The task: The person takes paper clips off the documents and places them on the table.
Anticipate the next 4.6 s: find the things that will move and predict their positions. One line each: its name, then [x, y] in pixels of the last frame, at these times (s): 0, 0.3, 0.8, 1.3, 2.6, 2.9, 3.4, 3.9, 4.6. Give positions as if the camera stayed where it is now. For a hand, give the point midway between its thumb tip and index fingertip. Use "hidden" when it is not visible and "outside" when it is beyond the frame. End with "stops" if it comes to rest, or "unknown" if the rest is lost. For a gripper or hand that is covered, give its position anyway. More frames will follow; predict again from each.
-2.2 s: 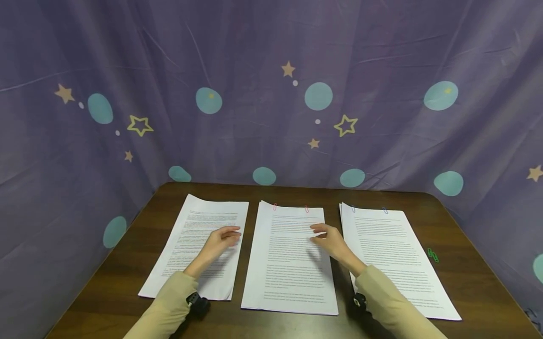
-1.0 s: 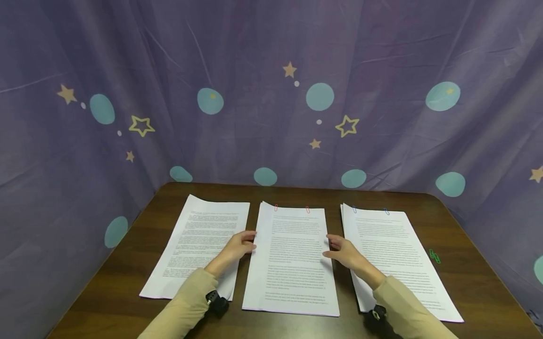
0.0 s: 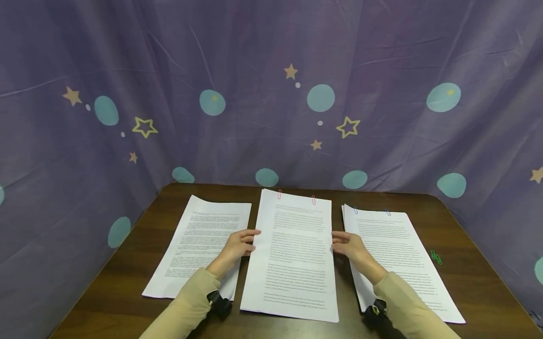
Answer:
stack of printed white pages: [292, 253] [294, 251] [296, 247] [296, 240] stops
red paper clip: [314, 201] [314, 194] [316, 186] [316, 178] [319, 179] [321, 180] [322, 182] [325, 179] [351, 187]
red paper clip: [279, 195] [278, 189] [277, 184] stops
right hand: [326, 240] [329, 234] [331, 228] [333, 217] [317, 173] [315, 173] [315, 176] [320, 173] [346, 180]

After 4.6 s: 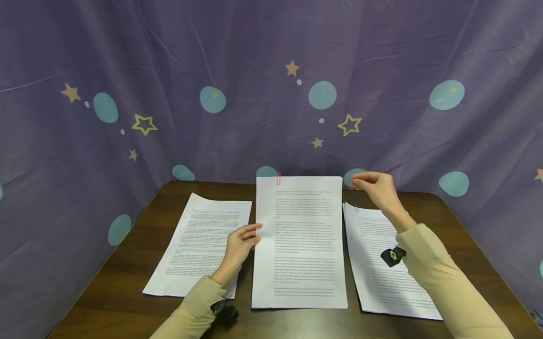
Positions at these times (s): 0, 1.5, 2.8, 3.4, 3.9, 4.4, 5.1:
red paper clip: [352, 186] [416, 230] [442, 266] stops
right hand: [347, 178] [411, 224] [436, 260] [435, 264] [428, 253] [397, 230] [349, 204]

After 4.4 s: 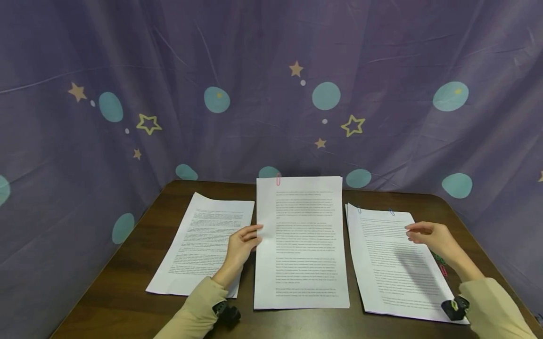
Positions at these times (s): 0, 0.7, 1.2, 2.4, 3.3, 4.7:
red paper clip: [278, 180] [279, 179] [280, 179] [282, 181] [285, 184] [316, 192]
right hand: [400, 232] [353, 206] [319, 192] [279, 175] [279, 177] [309, 185]

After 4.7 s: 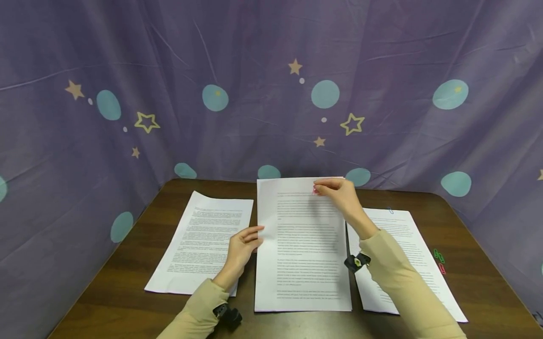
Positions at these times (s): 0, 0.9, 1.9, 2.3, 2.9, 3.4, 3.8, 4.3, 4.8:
red paper clip: [316, 190] [347, 211] [396, 233] [418, 246] [444, 263] [449, 267] stops
right hand: [309, 184] [341, 204] [390, 226] [411, 238] [435, 255] [439, 263] [444, 266] [443, 265] [436, 257]

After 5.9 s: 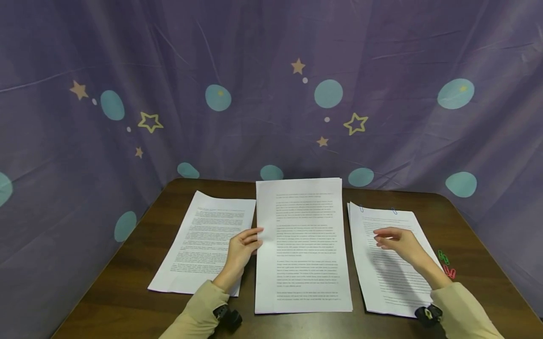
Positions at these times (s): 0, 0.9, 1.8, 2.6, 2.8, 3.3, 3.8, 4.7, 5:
stack of printed white pages: [301, 244] [299, 243] [293, 248] stops
left hand: [256, 234] [254, 234] [251, 237] [249, 235] [249, 235] [246, 229] [277, 230] [323, 241] [332, 240]
right hand: [370, 235] [334, 235] [324, 240] [320, 240] [320, 240] [327, 239] [351, 236] [394, 234] [401, 234]

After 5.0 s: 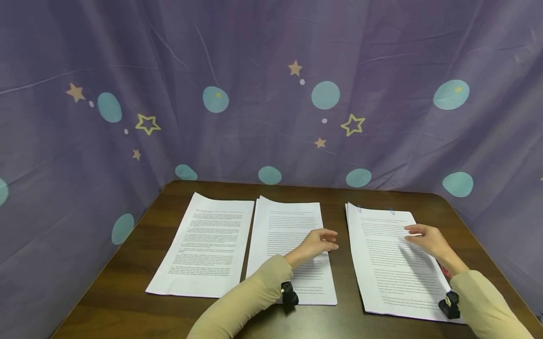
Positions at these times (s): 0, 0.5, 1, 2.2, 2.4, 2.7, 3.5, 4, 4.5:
printed pages with blue clips: [399, 261] [399, 261] [399, 261] [391, 262] [384, 256] [377, 253] [357, 250] [340, 247] [326, 245]
left hand: [331, 241] [342, 240] [345, 238] [341, 237] [335, 235] [330, 232] [309, 223] [293, 221] [277, 220]
right hand: [399, 234] [408, 235] [410, 238] [407, 239] [404, 238] [400, 236] [385, 227] [370, 222] [358, 219]

